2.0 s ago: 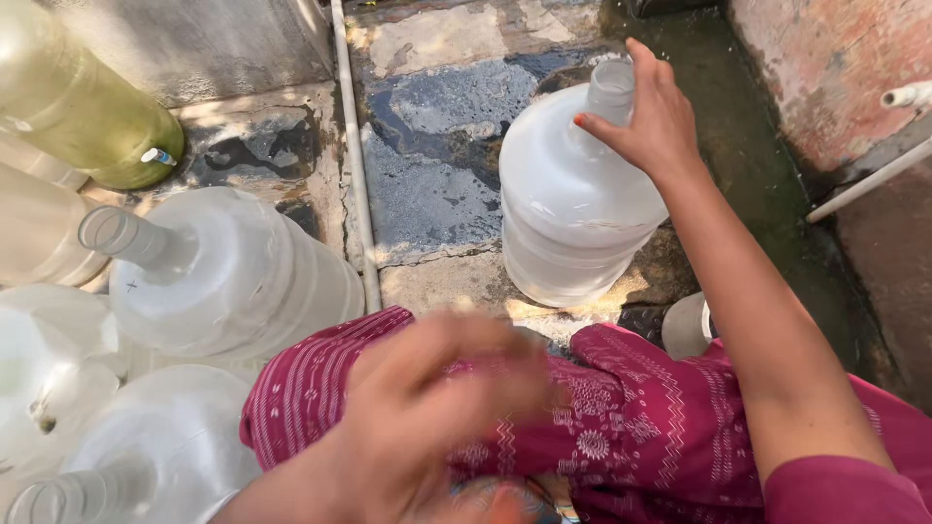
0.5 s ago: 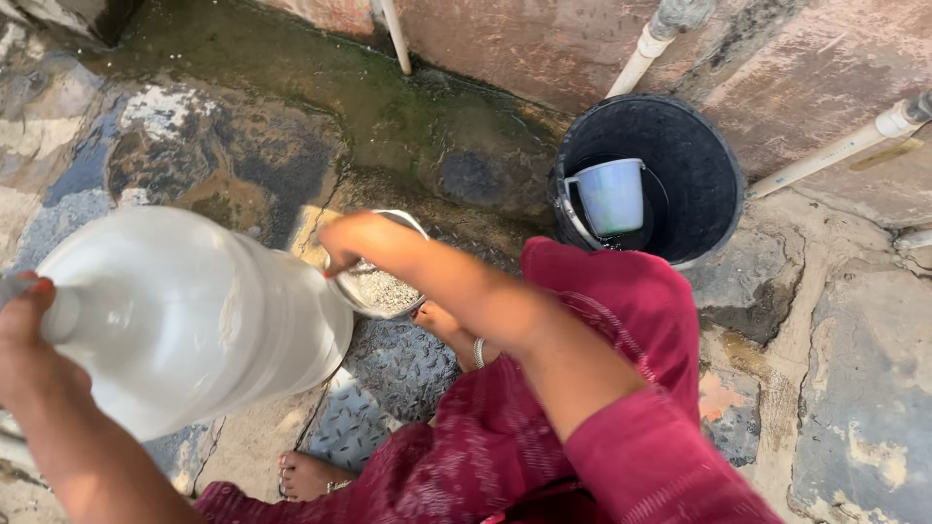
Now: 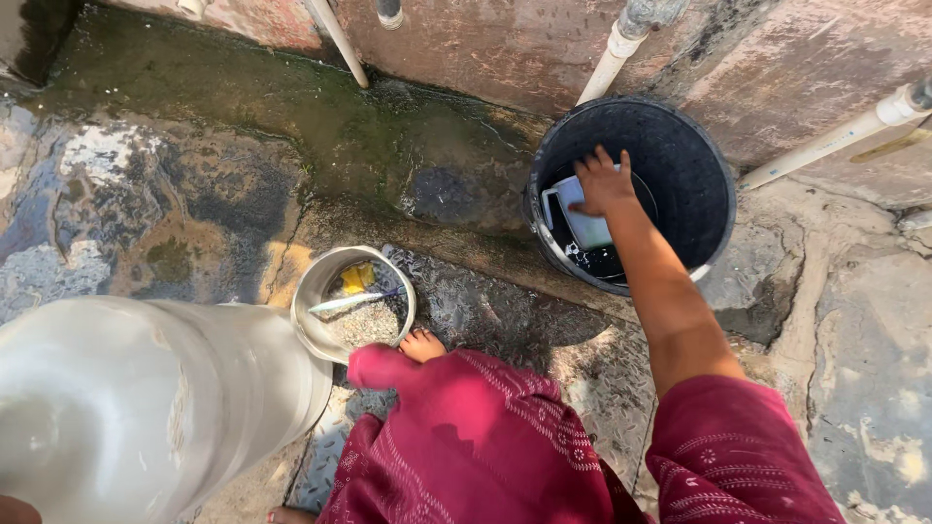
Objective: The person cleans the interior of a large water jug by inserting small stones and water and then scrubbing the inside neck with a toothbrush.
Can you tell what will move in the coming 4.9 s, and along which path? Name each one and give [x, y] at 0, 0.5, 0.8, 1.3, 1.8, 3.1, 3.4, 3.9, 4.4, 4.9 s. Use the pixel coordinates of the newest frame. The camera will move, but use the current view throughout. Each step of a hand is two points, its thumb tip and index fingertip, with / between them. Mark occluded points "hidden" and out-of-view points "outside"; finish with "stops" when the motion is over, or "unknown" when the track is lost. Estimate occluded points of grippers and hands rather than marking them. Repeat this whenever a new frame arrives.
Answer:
large translucent water jug: [159, 382] [113, 409] [76, 431] stops
white plastic mug with green base: [585, 211] [669, 170] [385, 213] [142, 195] outside outside outside outside outside [238, 228]
black plastic bucket: [633, 196] [633, 196] [633, 196] [634, 205] [622, 263] [465, 179] [448, 146] [411, 176] stops
right hand: [568, 205]/[577, 161] [702, 156]/[681, 140] [478, 165]/[448, 155] [592, 285]/[590, 272] [617, 254]/[596, 244] [409, 197]/[435, 148] [501, 235]/[501, 215] unknown

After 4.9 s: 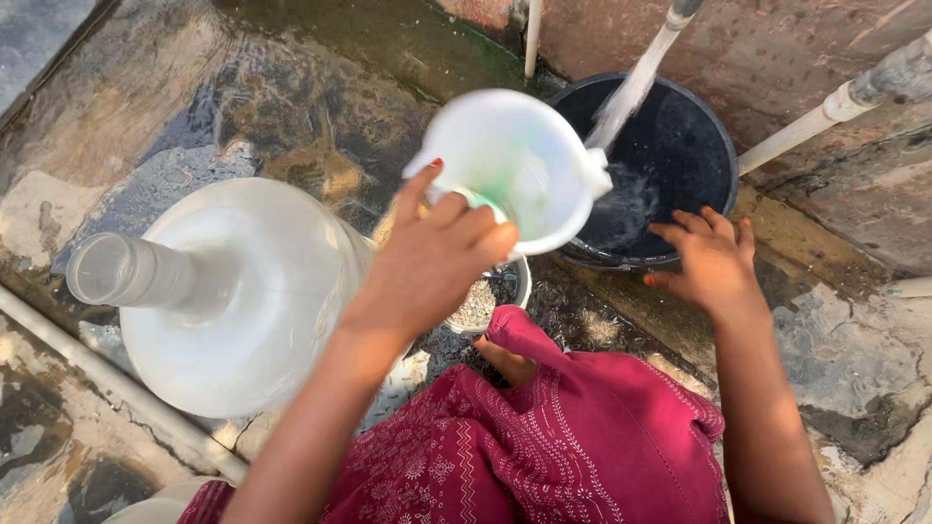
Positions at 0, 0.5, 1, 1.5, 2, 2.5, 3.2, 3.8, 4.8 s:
large translucent water jug: [240, 295] [240, 295] [240, 295] [240, 295] [240, 295] [276, 301] [283, 292] [268, 306] [271, 341]
white plastic mug with green base: [510, 167] [487, 126] [468, 140] [455, 157] stops
black plastic bucket: [648, 172] [628, 166] [615, 147] [598, 156] stops
handful of small stones: hidden hidden hidden hidden hidden hidden hidden [485, 249] [309, 152]
left hand: [490, 252]/[497, 245] [463, 177]/[479, 173] [456, 170]/[466, 167] [533, 445]/[532, 418] [447, 344]/[424, 296] [222, 259]/[99, 222] [265, 259]/[206, 228] [246, 259]/[181, 240] [265, 268]/[201, 216]
right hand: [654, 283]/[657, 223] [655, 269]/[634, 251] [629, 251]/[615, 232] [693, 77]/[712, 9] [570, 43]/[572, 38] [455, 292]/[453, 257] [456, 308]/[456, 289] [497, 219]/[484, 228] [312, 103]/[295, 115]

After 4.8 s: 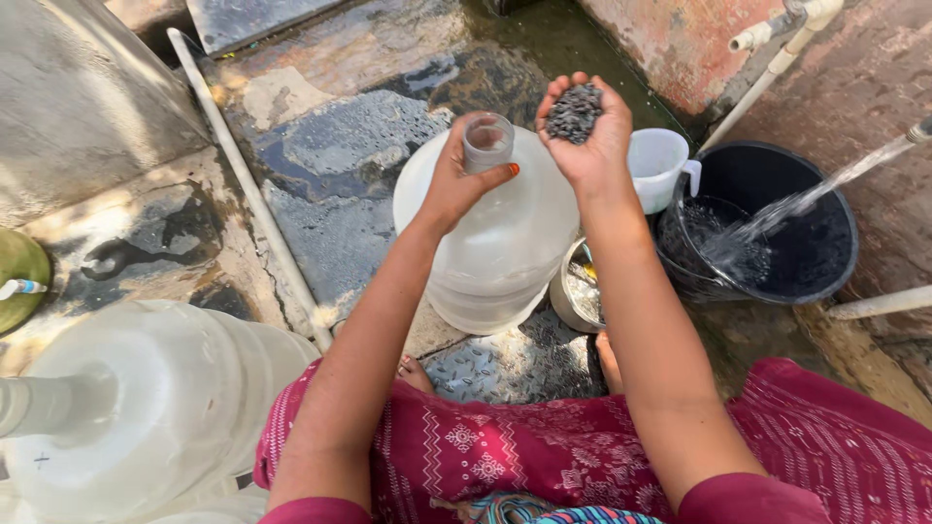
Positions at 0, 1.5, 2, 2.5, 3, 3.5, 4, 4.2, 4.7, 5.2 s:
large translucent water jug: [488, 226] [461, 216] [461, 216] [461, 216] [461, 216] [461, 216] [478, 205] [476, 212] [476, 221] [464, 220]
handful of small stones: [574, 112] [618, 148] hidden hidden hidden hidden hidden hidden hidden hidden
handful of small stones: hidden hidden hidden hidden hidden [590, 277] [605, 272] [611, 261] [527, 89] [496, 92]
left hand: [515, 172]/[493, 119] [474, 237]/[487, 202] [623, 323]/[613, 284] [612, 270]/[603, 244] [624, 221]/[617, 201] [406, 103]/[412, 94] [418, 127]/[461, 128] [415, 131]/[463, 129] [429, 128]/[469, 125] [443, 128]/[476, 128]
right hand: [598, 80]/[585, 83] [638, 86]/[626, 90] [573, 294]/[571, 292] [536, 300]/[532, 280] [559, 295]/[556, 300] [596, 252]/[583, 257] [613, 253]/[609, 251] [620, 237]/[616, 237] [547, 56]/[534, 56] [508, 36]/[493, 57]

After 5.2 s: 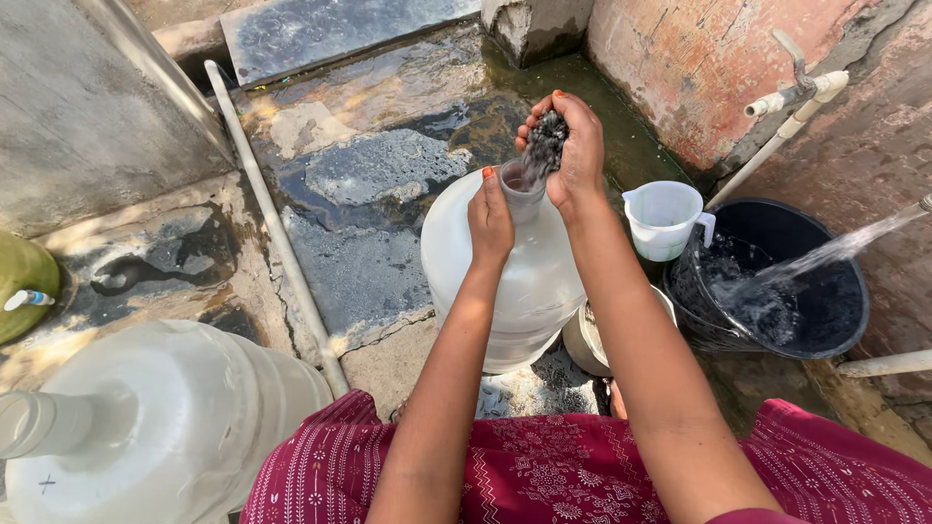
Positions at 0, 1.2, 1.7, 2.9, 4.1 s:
large translucent water jug: [502, 265] [512, 253] [504, 228] [524, 215] [520, 281]
purple and teal toothbrush: [625, 296] [625, 296] [601, 315] [855, 97] [544, 200]
handful of small stones: [545, 143] [615, 134] hidden hidden hidden
left hand: [488, 174]/[517, 175] [478, 173]/[516, 172] [445, 157]/[502, 170] [515, 154]/[512, 145] [509, 210]/[546, 185]
right hand: [562, 91]/[545, 110] [650, 109]/[621, 131] [608, 320]/[620, 314] [872, 56]/outside [540, 186]/[534, 191]

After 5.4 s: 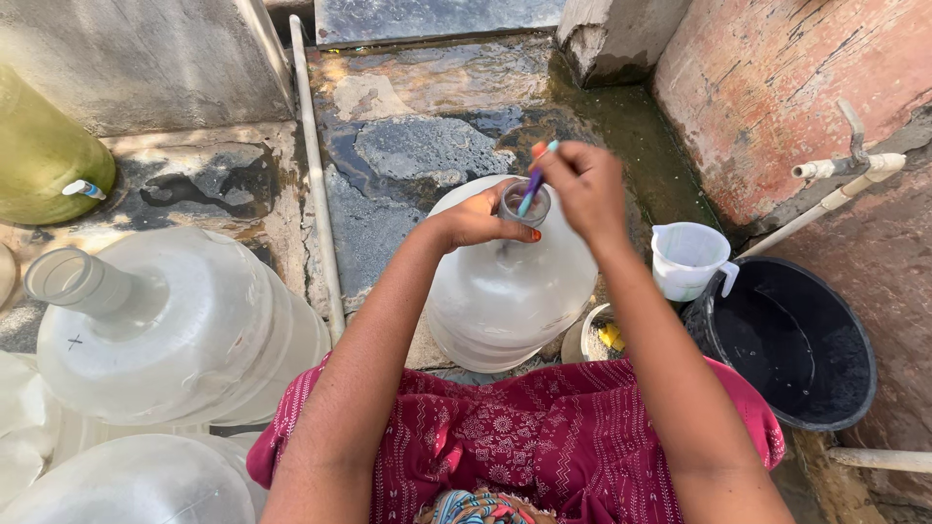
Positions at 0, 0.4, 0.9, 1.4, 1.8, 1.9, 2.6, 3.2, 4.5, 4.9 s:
purple and teal toothbrush: [533, 186] [517, 189] [523, 185] [529, 189] [522, 159] [519, 156] [513, 152] [532, 161] [550, 191] [533, 193]
left hand: [534, 243]/[536, 192] [533, 238]/[537, 193] [542, 223]/[541, 185] [544, 216]/[539, 169] [533, 167]/[540, 156] [534, 162]/[541, 157] [528, 158]/[535, 157] [544, 174]/[549, 167] [562, 219]/[533, 173] [551, 226]/[540, 177]
right hand: [545, 146]/[548, 167] [529, 143]/[545, 169] [537, 137]/[551, 156] [535, 139]/[540, 155] [544, 171]/[556, 130] [579, 175]/[570, 118] [454, 490]/[460, 433] [538, 224]/[568, 156] [549, 172]/[557, 176] [540, 173]/[551, 177]

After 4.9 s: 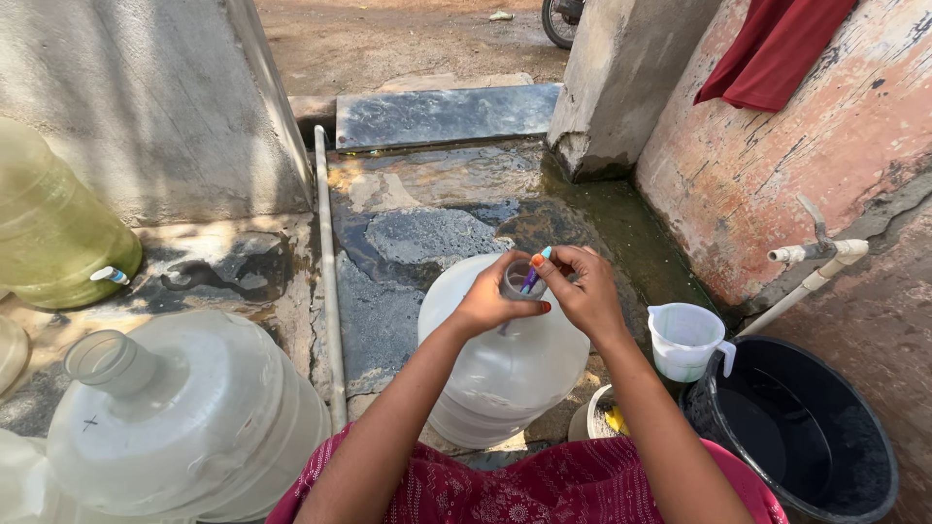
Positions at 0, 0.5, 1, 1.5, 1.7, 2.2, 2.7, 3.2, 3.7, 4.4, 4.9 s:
large translucent water jug: [499, 349] [508, 353] [460, 356] [497, 354] [493, 349] [485, 346] [496, 345] [492, 346] [505, 357] [509, 359] [510, 364]
purple and teal toothbrush: [529, 281] [577, 249] [509, 253] [531, 263] [518, 256] [502, 265] [509, 271] [508, 272] [528, 262] [526, 280] [529, 287]
left hand: [546, 311]/[535, 265] [536, 303]/[541, 276] [491, 303]/[495, 273] [524, 300]/[527, 269] [523, 297]/[520, 260] [523, 297]/[480, 253] [520, 325]/[493, 265] [526, 325]/[497, 278] [525, 334]/[505, 293] [528, 359]/[522, 285] [528, 362]/[523, 282]
right hand: [534, 263]/[544, 267] [610, 226]/[599, 231] [529, 229]/[529, 237] [540, 240]/[541, 245] [529, 236]/[532, 239] [511, 249]/[513, 246] [518, 240]/[524, 248] [524, 236]/[525, 244] [543, 230]/[540, 243] [530, 242]/[533, 252] [531, 246]/[536, 257]

